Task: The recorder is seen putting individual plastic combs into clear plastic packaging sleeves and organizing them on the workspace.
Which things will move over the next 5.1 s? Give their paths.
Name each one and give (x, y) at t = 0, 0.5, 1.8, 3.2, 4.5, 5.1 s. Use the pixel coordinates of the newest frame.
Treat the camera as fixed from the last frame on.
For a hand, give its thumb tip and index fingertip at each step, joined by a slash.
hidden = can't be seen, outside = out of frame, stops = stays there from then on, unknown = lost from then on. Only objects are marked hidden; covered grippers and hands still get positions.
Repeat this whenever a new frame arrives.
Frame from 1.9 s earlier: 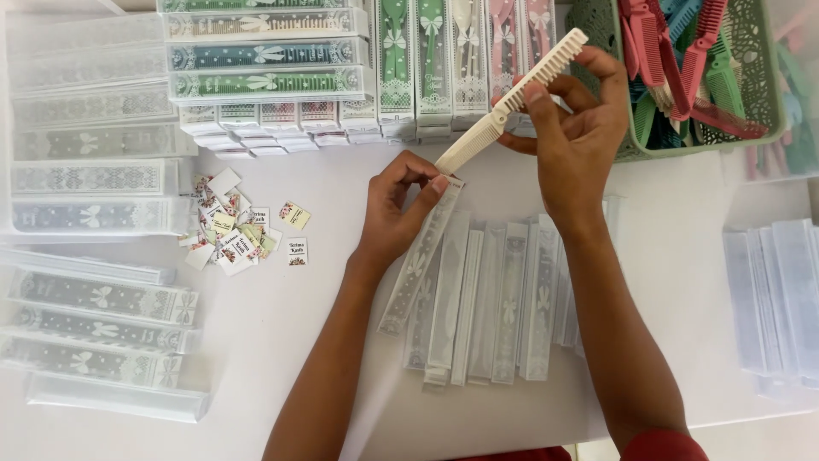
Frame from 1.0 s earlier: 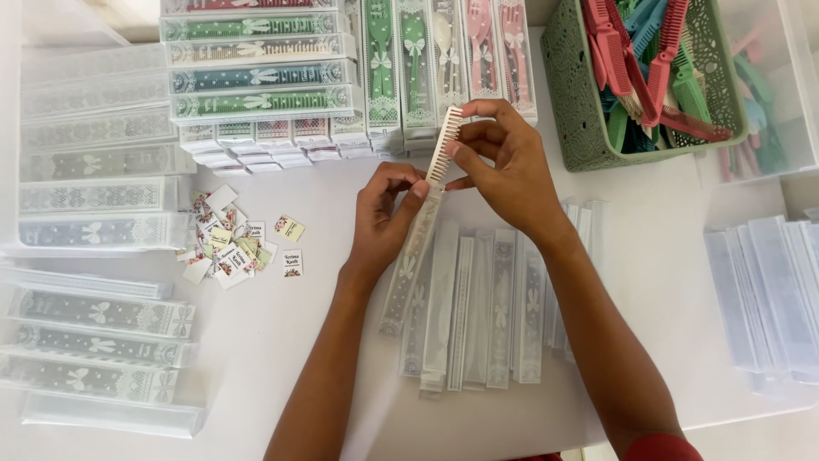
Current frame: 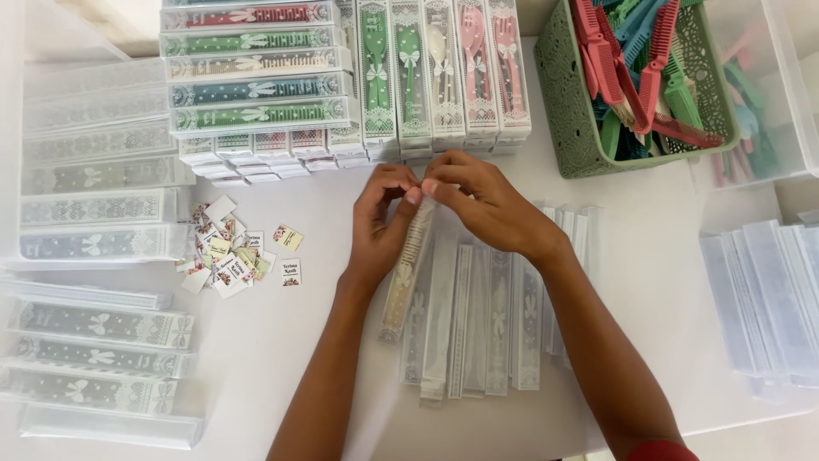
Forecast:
cream plastic comb: (408, 264) (407, 260) (407, 251) (446, 186) (275, 142) (267, 141)
clear patterned packaging sleeve: (408, 266) (407, 260) (407, 251) (446, 186) (275, 142) (267, 141)
left hand: (419, 195)/(417, 191) (409, 190)/(406, 176) (400, 187)/(398, 177) (458, 217)/(447, 180) (298, 178)/(301, 138) (360, 203)/(369, 198)
right hand: (430, 186)/(428, 196) (426, 195)/(420, 189) (428, 184)/(423, 170) (487, 143)/(489, 143) (612, 183)/(603, 191) (453, 250)/(465, 220)

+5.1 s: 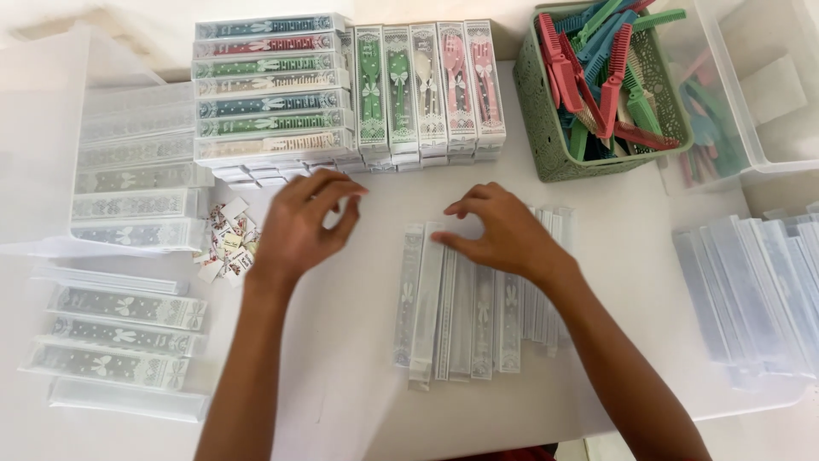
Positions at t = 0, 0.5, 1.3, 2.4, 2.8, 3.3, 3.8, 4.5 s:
clear patterned packaging sleeve: (427, 302) (431, 207) (411, 238) (418, 247) (421, 244) (423, 243) (447, 270) (450, 258)
left hand: (351, 197)/(358, 190) (418, 252)/(408, 204) (426, 196)/(427, 181) (393, 181)/(399, 183) (397, 183)/(406, 178) (393, 192)/(408, 174) (392, 191)/(415, 191) (393, 183)/(386, 180)
right hand: (437, 240)/(448, 215) (482, 157)/(487, 155) (418, 177)/(420, 161) (416, 184)/(420, 180) (413, 178)/(414, 173) (414, 174)/(410, 162) (414, 181)/(409, 179) (417, 174)/(411, 168)

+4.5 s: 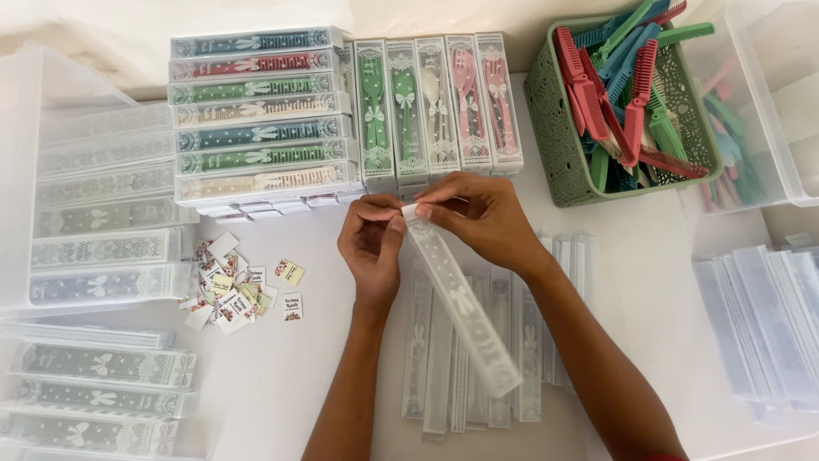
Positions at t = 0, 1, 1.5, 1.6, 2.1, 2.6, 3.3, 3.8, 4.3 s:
clear patterned packaging sleeve: (462, 301) (433, 285) (426, 287) (426, 287) (422, 289) stops
pink plastic comb: (581, 83) (581, 83) (573, 87) (574, 84) (602, 46) (504, 103) (429, 192) (423, 211) (419, 238)
left hand: (397, 220)/(391, 218) (416, 213)/(414, 212) stops
right hand: (426, 215)/(419, 207) (441, 195)/(444, 188) (573, 65)/(591, 45) (560, 79)/(584, 53) (596, 40)/(618, 4) (503, 99)/(537, 68) (430, 165)/(439, 114) (434, 171)/(426, 139) (424, 191)/(416, 169)

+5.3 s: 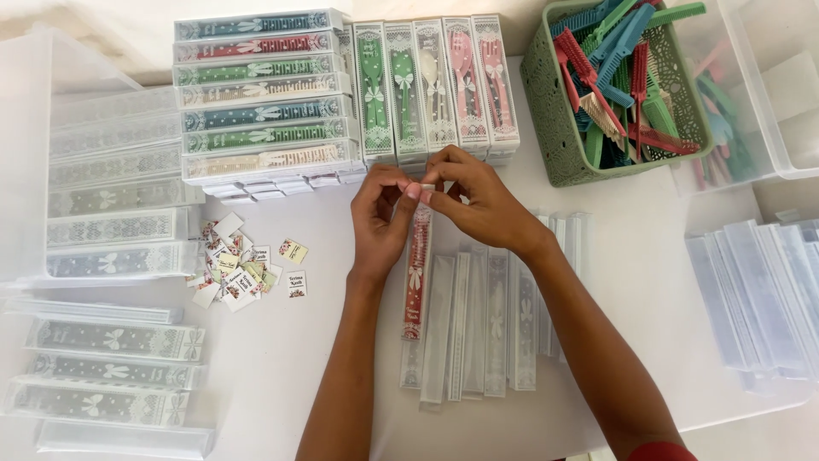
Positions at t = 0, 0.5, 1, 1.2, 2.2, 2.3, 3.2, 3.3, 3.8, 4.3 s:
clear patterned packaging sleeve: (417, 264) (417, 265) (428, 259) (432, 260) (431, 261) (427, 253) (426, 124) (430, 68) (448, 19) (420, 14)
pink plastic comb: (417, 266) (417, 267) (428, 261) (433, 261) (432, 264) (428, 256) (427, 124) (430, 68) (448, 19) (420, 14)
left hand: (416, 188)/(410, 188) (418, 191)/(412, 187) (419, 192)/(411, 182) (413, 189)/(409, 180) (421, 187)/(397, 164) (420, 185)/(407, 168) (427, 148)/(425, 119) (429, 85)/(431, 59) (447, 15)/(460, 7) (438, 36)/(439, 38)
right hand: (419, 195)/(429, 200) (439, 215)/(431, 197) (434, 191)/(432, 183) (430, 188)/(430, 184) (439, 188)/(431, 181) (447, 181)/(439, 175) (697, 155)/(673, 172) (684, 162)/(659, 181) (672, 157)/(646, 172) (673, 154)/(647, 172)

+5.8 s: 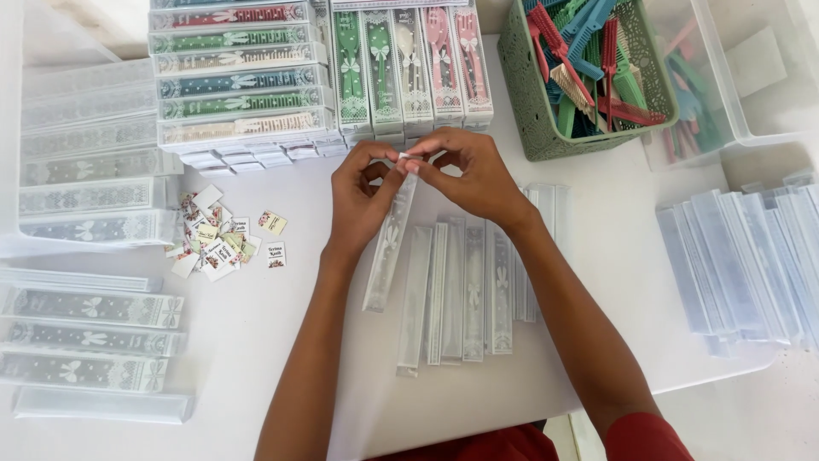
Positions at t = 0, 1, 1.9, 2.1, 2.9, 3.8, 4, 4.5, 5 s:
clear patterned packaging sleeve: (390, 234) (402, 184) (413, 205) (415, 209) (412, 204) (412, 230) (414, 230) (409, 227) (406, 223)
cream plastic comb: (575, 90) (575, 90) (575, 90) (575, 90) (575, 90) (571, 85) (584, 46) (498, 60) (408, 143)
left hand: (403, 166)/(397, 160) (397, 154)/(397, 155) (376, 145)/(404, 158) (383, 146)/(407, 162) (403, 157)/(409, 149) (405, 158)/(409, 151) (407, 159)/(411, 149) (413, 164)/(416, 152) (409, 162)/(406, 155)
right hand: (412, 167)/(407, 154) (417, 152)/(414, 147) (408, 158)/(405, 149) (407, 158)/(404, 152) (424, 155)/(413, 139) (562, 85)/(577, 60) (566, 45)/(584, 45) (546, 20)/outside (415, 96)/(420, 47)

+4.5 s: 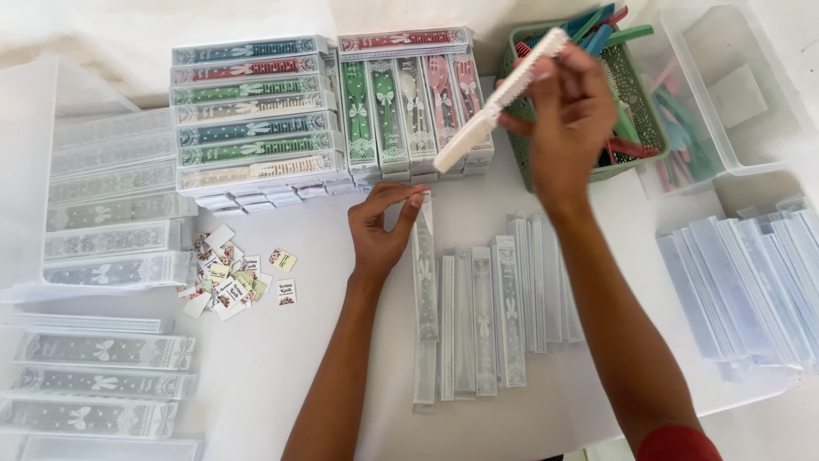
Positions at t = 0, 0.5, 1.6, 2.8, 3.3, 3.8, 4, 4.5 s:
clear patterned packaging sleeve: (425, 266) (423, 264) (414, 264) (412, 267) (419, 259) (422, 254) (412, 253) (451, 171)
cream plastic comb: (500, 101) (415, 178) (417, 195) (412, 268) (419, 259) (422, 254) (413, 252) (454, 171)
left hand: (421, 198)/(424, 187) (416, 197)/(414, 189) (415, 193)/(407, 191) (405, 193)/(397, 194) (401, 197)/(381, 177) (404, 196)/(380, 182) (408, 190)/(389, 176) (428, 197)/(437, 180)
right hand: (545, 65)/(545, 46) (422, 135)/(426, 90) (421, 153)/(421, 122) (410, 198)/(416, 187) (415, 200)/(414, 199) (422, 190)/(413, 181) (423, 198)/(420, 184) (541, 163)/(537, 163)

